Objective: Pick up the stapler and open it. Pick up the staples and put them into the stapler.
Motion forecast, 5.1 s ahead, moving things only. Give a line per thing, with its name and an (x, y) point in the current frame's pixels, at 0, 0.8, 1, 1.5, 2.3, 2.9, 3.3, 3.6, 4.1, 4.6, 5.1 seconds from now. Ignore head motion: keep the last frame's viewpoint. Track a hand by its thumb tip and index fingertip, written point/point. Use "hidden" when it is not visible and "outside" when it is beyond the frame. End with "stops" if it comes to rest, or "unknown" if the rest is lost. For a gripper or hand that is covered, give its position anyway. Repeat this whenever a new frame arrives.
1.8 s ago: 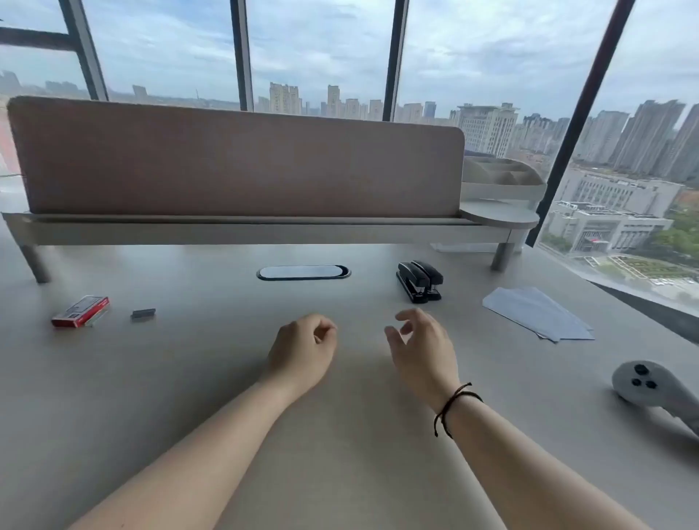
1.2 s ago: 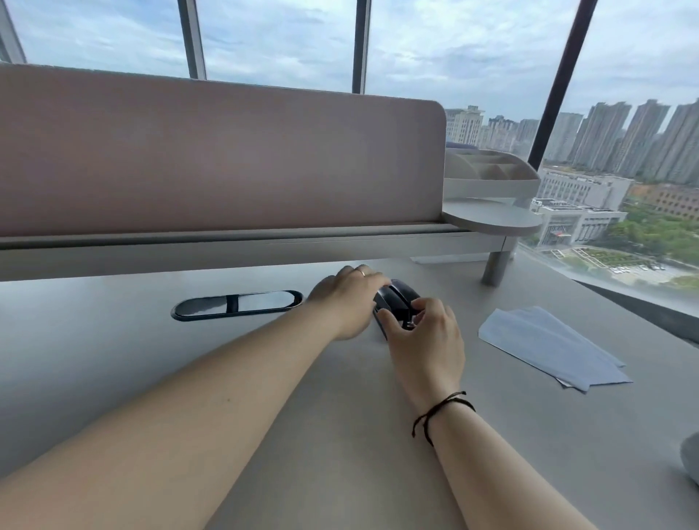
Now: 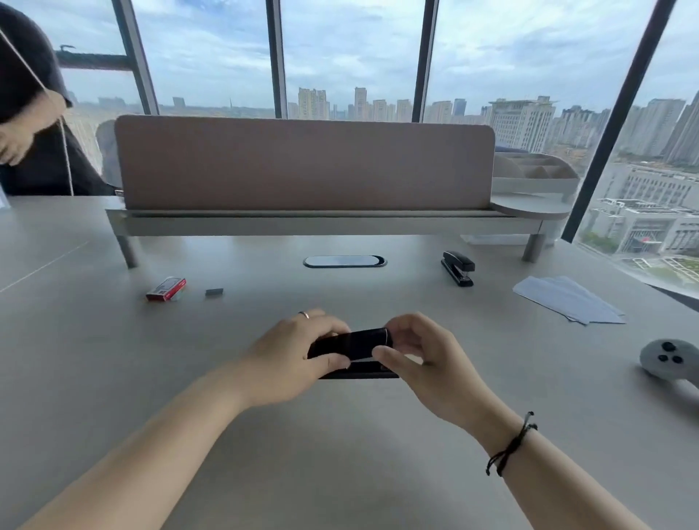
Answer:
black stapler: (354, 352) (332, 478) (341, 476) (321, 473) (257, 492) (275, 491) stops
silver strip of staples: (214, 292) (214, 292) (214, 292) (214, 292) (214, 292) (214, 292) (214, 292) (214, 292) (210, 293) (217, 310) (281, 372)
left hand: (347, 358)/(354, 344) (335, 487)/(338, 459) (361, 488)/(359, 455) (334, 451)/(335, 431) outside/(169, 479) (156, 479)/(176, 438) (209, 338)/(211, 344) (179, 317)/(184, 315) (184, 311)/(184, 305) (197, 318)/(194, 307) (265, 374)/(267, 360)
right hand: (376, 352)/(383, 341) (361, 500)/(359, 457) (360, 503)/(358, 459) (356, 504)/(355, 451) (355, 507)/(352, 473) (340, 513)/(347, 437) (260, 371)/(266, 354) (224, 322)/(236, 306) (215, 289)/(220, 288) (227, 310)/(229, 315) (297, 370)/(299, 387)

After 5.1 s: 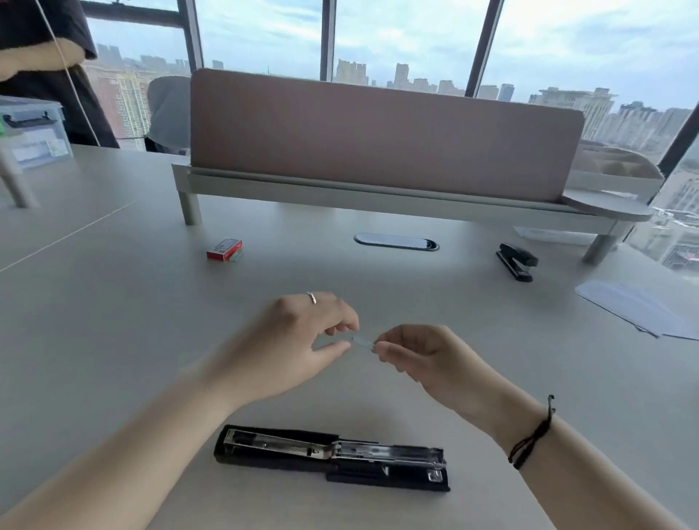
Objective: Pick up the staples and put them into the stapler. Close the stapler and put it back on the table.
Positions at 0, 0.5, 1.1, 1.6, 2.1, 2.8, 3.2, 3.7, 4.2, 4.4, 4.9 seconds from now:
black stapler: (332, 458) (332, 458) (332, 458) (332, 458) (332, 458) (332, 458) (345, 457) (353, 462) (367, 463) (355, 458) (336, 452)
silver strip of staples: (363, 343) (402, 431) (399, 431) (393, 449) (388, 451) (379, 450) (378, 455) (397, 455) (422, 457) stops
left hand: (347, 343)/(352, 330) (382, 424)/(392, 426) (379, 432)/(382, 420) (386, 464)/(384, 453) (386, 465)/(380, 442) (372, 461)/(370, 450) (366, 476)/(354, 465) (379, 482)/(381, 464) (406, 485)/(414, 461) (358, 481)/(379, 450) (293, 477)/(311, 445)
right hand: (375, 343)/(376, 360) (418, 431)/(420, 452) (419, 424)/(404, 431) (401, 465)/(396, 451) (392, 465)/(392, 453) (394, 466)/(395, 453) (394, 473)/(395, 449) (397, 476)/(397, 450) (399, 477)/(399, 440) (403, 483)/(403, 441) (420, 485)/(426, 465)

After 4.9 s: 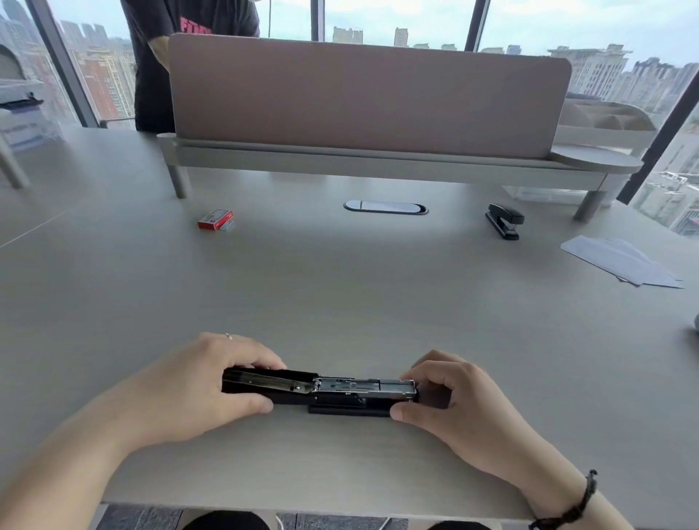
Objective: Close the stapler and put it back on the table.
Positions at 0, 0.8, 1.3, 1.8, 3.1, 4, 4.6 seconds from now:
black stapler: (319, 391) (372, 384) (373, 386) (374, 388) (377, 383) (428, 308) (477, 231)
left hand: (275, 406)/(290, 379) (374, 398)/(384, 364) (375, 400)/(382, 365) (376, 402)/(386, 372) (373, 398)/(370, 344) (435, 317)/(414, 280) (482, 227)/(464, 219)
right hand: (391, 411)/(398, 396) (390, 412)/(405, 412) (420, 387)/(415, 347) (409, 395)/(405, 377) (397, 409)/(402, 401) (440, 322)/(436, 310) (482, 237)/(481, 243)

